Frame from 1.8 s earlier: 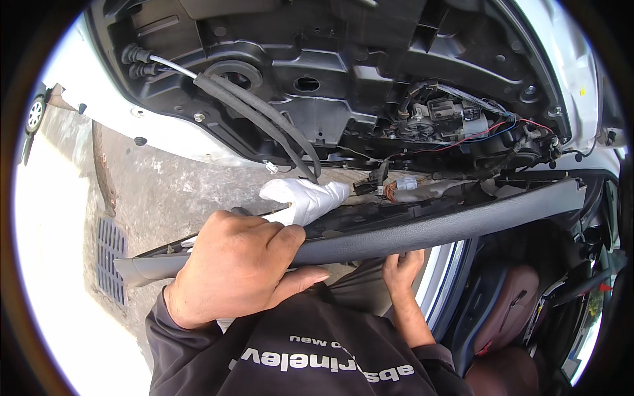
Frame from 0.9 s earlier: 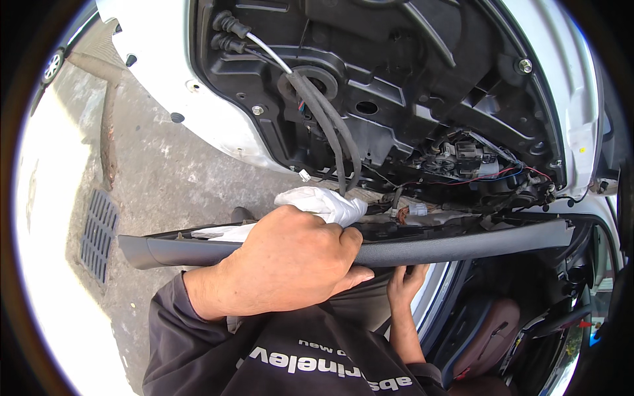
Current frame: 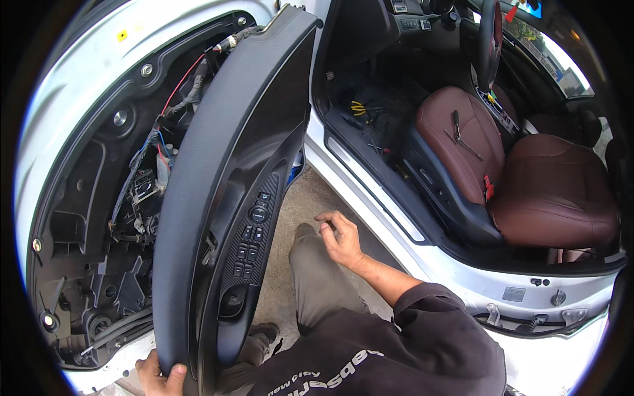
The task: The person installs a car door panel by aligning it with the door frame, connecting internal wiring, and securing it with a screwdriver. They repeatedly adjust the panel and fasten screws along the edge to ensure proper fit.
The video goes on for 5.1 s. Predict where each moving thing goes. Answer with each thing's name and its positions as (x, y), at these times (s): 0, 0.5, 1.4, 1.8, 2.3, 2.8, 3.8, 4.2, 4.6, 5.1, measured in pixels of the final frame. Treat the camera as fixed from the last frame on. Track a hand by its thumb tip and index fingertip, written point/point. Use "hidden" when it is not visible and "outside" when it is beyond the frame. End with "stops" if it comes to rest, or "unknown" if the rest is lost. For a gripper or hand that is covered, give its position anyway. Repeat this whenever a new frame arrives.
black car door trim panel: (223, 203) (208, 172) (241, 233) (221, 255) (196, 290) (190, 307) (187, 347) stops
red and black screwdriver: (382, 150) (382, 150) hidden hidden (397, 107) (404, 43) (117, 382) (107, 343) (101, 341) (98, 334)
left hand: (183, 367)/(162, 349) (164, 348)/(152, 340) (167, 365)/(184, 363) (176, 357)/(184, 370) (189, 345)/(188, 351) (190, 347)/(180, 338) outside (119, 359)/(101, 358) (112, 359)/(92, 355) (107, 351)/(81, 347)
right hand: (323, 224)/(320, 217) (389, 185)/(390, 181) (366, 113)/(371, 112) (378, 110)/(385, 106) (398, 92)/(395, 90) (457, 11)/(438, 4) (180, 316)/(160, 285) (180, 316)/(157, 284) stops

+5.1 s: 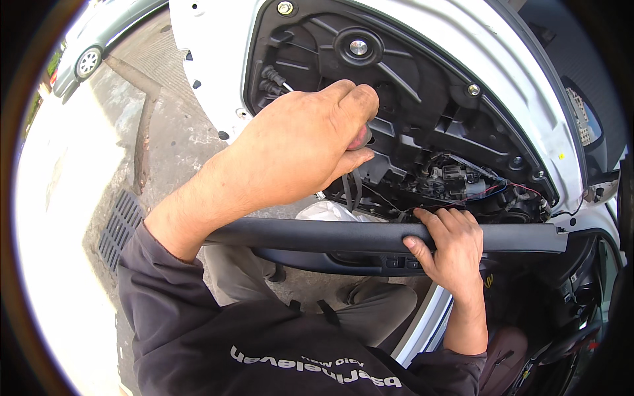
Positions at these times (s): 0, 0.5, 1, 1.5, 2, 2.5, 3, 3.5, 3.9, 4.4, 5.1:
black car door trim panel: (357, 241) (360, 243) (360, 242) (392, 251) (442, 250) (484, 267) stops
red and black screwdriver: (362, 137) (357, 139) (352, 141) (351, 164) (363, 190) (480, 211) (506, 217) (499, 212) (502, 212) (500, 224) (507, 232)
left hand: (359, 155)/(366, 115) (363, 156)/(368, 123) (336, 166)/(347, 124) (315, 200)/(284, 128) (344, 197)/(312, 141) (469, 236)/(478, 195) (483, 234)/(514, 223) (481, 234)/(504, 219) (487, 231)/(505, 218) (485, 223)/(509, 209) (490, 228)/(521, 211)
right hand: (403, 242)/(422, 211) (403, 242)/(423, 210) (403, 241)/(421, 211) (402, 248)/(421, 224) (505, 235)/(515, 229) (523, 259)/(528, 247) (518, 262)/(526, 246) stops

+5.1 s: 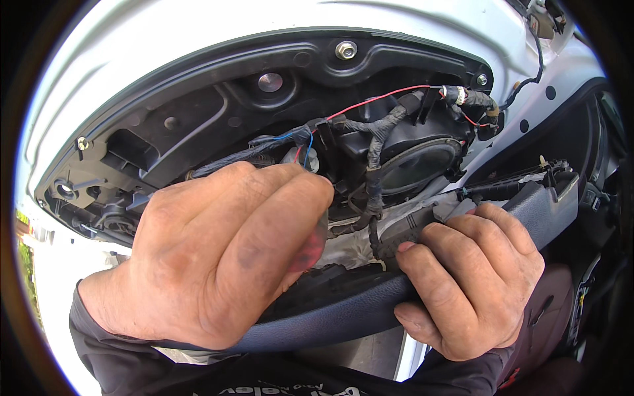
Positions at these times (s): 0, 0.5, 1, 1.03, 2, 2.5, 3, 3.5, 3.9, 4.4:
black car door trim panel: (342, 312) (323, 301) (289, 299) (289, 300) (173, 320) (316, 234) (240, 268) (242, 266) (230, 265) (163, 284)
red and black screwdriver: (312, 247) (83, 246) (77, 270) (80, 273) outside (477, 289) hidden hidden hidden hidden
right hand: (374, 312)/(411, 244) (387, 292)/(411, 239) (387, 259)/(404, 223) (384, 255)/(403, 221) outside/(214, 390) (462, 307)/(459, 312) (468, 300)/(481, 290) (475, 302)/(487, 289) (500, 286)/(519, 258) unknown

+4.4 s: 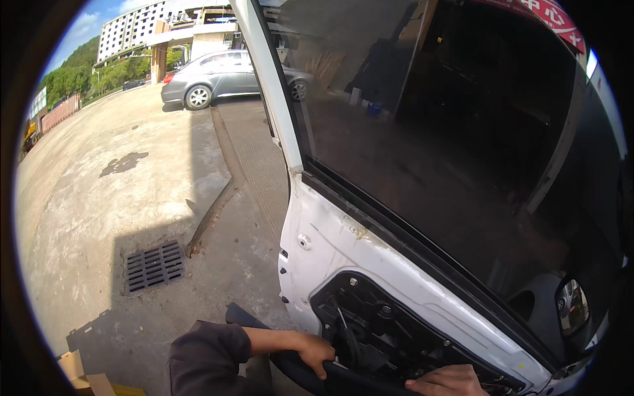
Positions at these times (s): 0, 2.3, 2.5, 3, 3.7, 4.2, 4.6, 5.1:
black car door trim panel: (357, 381) outside stops
tinted car window glass: (446, 139) (508, 254) (512, 251) (494, 274) (513, 238) (506, 246) (508, 230) (512, 188)
left hand: (322, 378)/(324, 364) (440, 117)/(429, 74) (445, 111)/(446, 63) (474, 181)/(466, 133) (460, 227)/(431, 186) (481, 240)/(464, 190) (497, 181)/(482, 135) (501, 334)/(456, 318)
right hand: outside/(425, 381) (570, 339)/(576, 323) (568, 347)/(573, 340) (541, 362)/(548, 356) (550, 353)/(549, 350) unknown

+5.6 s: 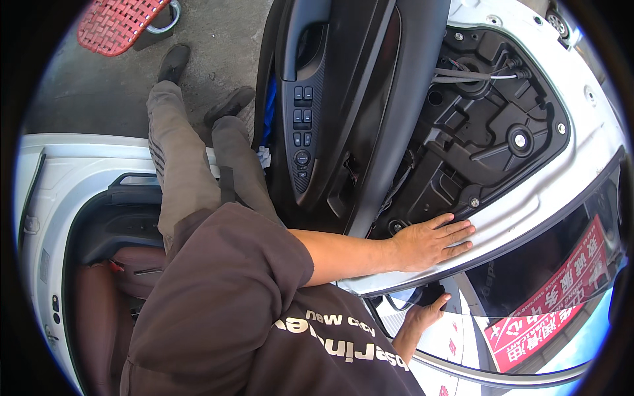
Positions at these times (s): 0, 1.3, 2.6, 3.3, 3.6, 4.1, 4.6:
tinted car window glass: (540, 277) (574, 228) (582, 218) (573, 224) (570, 232) (574, 227) (569, 221)
left hand: (443, 256)/(471, 243) (557, 298)/(553, 281) (544, 271)/(537, 265) (470, 267)/(500, 247) (459, 273)/(488, 254) (461, 275)/(490, 258) (446, 234)/(470, 215)
right hand: (448, 296)/(444, 283) (425, 278)/(422, 276) (478, 263)/(467, 260) (508, 259)/(495, 254) (513, 268)/(499, 264) (511, 261)/(497, 252) (505, 254)/(495, 246)

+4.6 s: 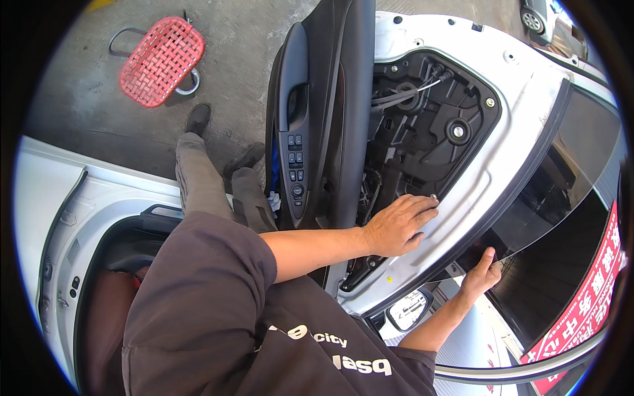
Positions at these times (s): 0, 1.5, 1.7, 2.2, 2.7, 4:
tinted car window glass: (550, 193) (550, 197) (550, 202) (539, 219) stops
left hand: (419, 234)/(435, 211) (373, 146)/(377, 136) (368, 139)/(379, 132) (368, 135)/(372, 132) (368, 136)/(376, 130) (374, 139)/(374, 136)

